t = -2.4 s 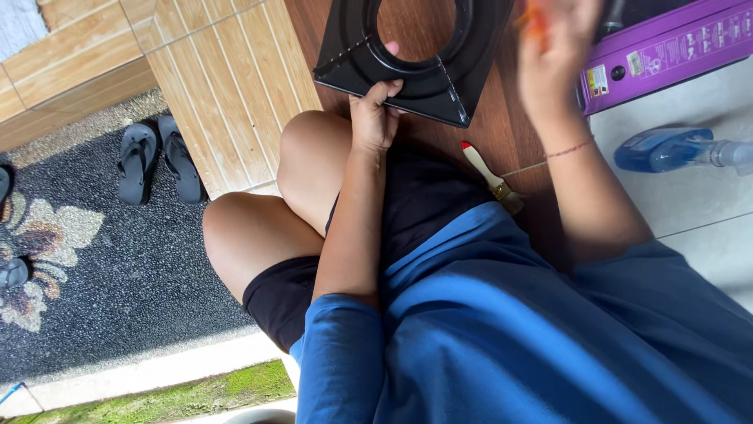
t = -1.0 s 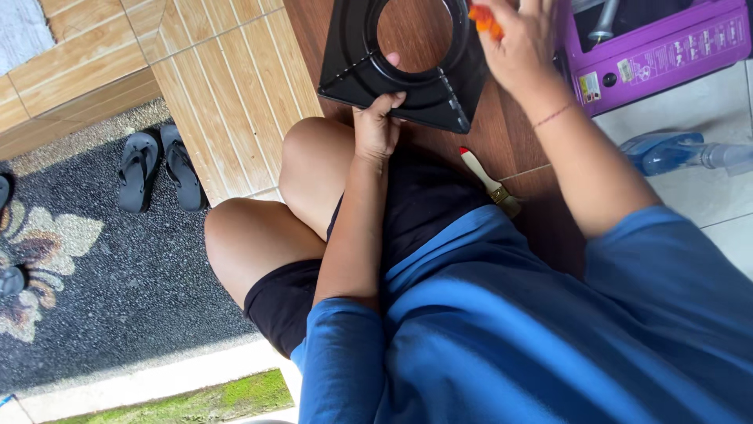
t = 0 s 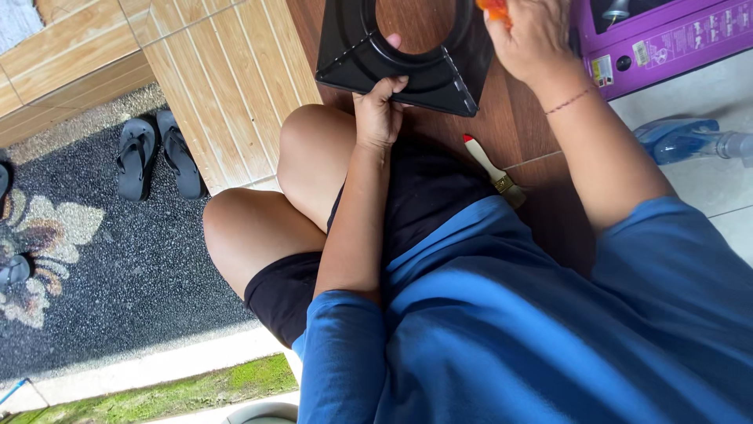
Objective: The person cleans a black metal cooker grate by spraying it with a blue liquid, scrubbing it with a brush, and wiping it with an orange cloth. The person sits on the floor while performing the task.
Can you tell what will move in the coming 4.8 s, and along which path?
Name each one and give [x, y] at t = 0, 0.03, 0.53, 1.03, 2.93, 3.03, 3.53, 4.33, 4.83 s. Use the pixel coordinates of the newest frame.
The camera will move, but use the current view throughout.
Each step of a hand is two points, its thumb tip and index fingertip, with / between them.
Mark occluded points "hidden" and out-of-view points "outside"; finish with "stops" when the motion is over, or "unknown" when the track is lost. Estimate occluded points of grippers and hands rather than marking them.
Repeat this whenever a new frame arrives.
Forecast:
orange cloth: [494, 9] [491, 9] [478, 53] [482, 16] [515, 7] [494, 5] outside [475, 59] [465, 60]
left hand: [400, 78]/[391, 42] [401, 78]/[392, 42] [394, 74]/[382, 37] [393, 73]/[382, 33] [398, 78]/[390, 39] [393, 79]/[381, 40] [395, 72]/[385, 32] [397, 76]/[383, 36] [390, 74]/[374, 40]
right hand: [485, 28]/[485, 7] [488, 25]/[487, 5] [473, 52]/[470, 25] [483, 41]/[472, 31] outside [505, 14]/[491, 14] outside [473, 60]/[463, 60] [463, 62]/[454, 64]

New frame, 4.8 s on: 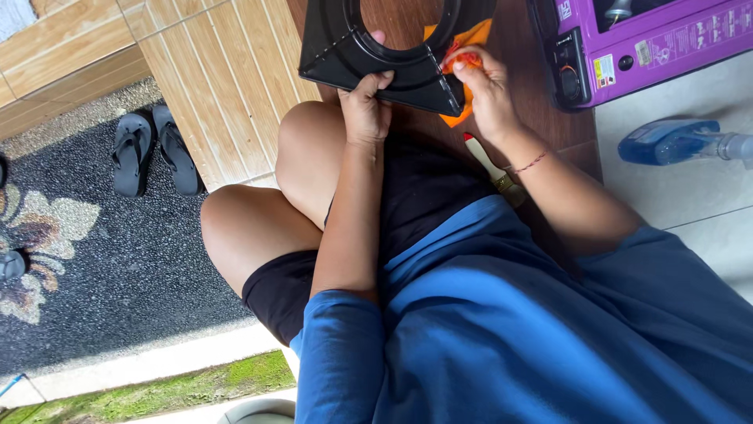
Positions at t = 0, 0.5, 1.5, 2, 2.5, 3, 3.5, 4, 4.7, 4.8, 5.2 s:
black metal cooker grate: [398, 24] [394, 23] [412, 29] [432, 29] [411, 23] [403, 13] [402, 16] [404, 15] [409, 21] [405, 19] [394, 19]
orange cloth: [462, 65] [466, 60] [474, 67] [482, 57] [474, 47] [467, 43] [455, 51] [430, 72] [432, 77] [431, 74] [439, 52]
left hand: [388, 77]/[373, 43] [388, 75]/[368, 39] [385, 79]/[380, 41] [396, 61]/[404, 53] [388, 66]/[386, 47] [367, 53]/[370, 38] [367, 51]/[375, 39] [369, 52]/[377, 38] [373, 57]/[387, 45] [373, 55]/[385, 45] [365, 58]/[368, 43]
right hand: [460, 67]/[451, 68] [460, 75]/[462, 45] [471, 95]/[449, 78] [458, 79]/[456, 74] [480, 56]/[468, 39] [464, 52]/[452, 37] [450, 72]/[434, 49] [435, 102]/[422, 75] [428, 101]/[412, 80] [428, 100]/[411, 81] [444, 79]/[432, 71]

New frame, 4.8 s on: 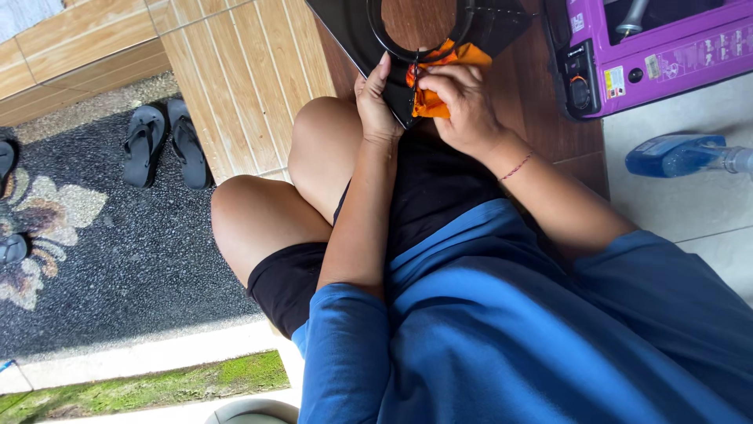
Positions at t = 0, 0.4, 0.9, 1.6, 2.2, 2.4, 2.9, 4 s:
black metal cooker grate: [419, 24] [408, 24] [413, 22] [407, 27] [404, 24] [407, 27] [413, 29] [414, 32]
orange cloth: [441, 78] [450, 56] [423, 74] [426, 75] [458, 49] [468, 45] [471, 45] [440, 76]
left hand: [385, 57]/[397, 48] [377, 59]/[381, 45] [379, 56]/[395, 45] [357, 52]/[381, 41] [355, 54]/[377, 42] [361, 54]/[380, 41] [364, 55]/[386, 45] [399, 68]/[418, 47]
right hand: [437, 103]/[421, 83] [454, 83]/[442, 75] [418, 100]/[418, 76] [427, 104]/[417, 92] [466, 72]/[452, 63] [479, 59]/[465, 47] [480, 68]/[470, 51] [440, 95]/[447, 95]

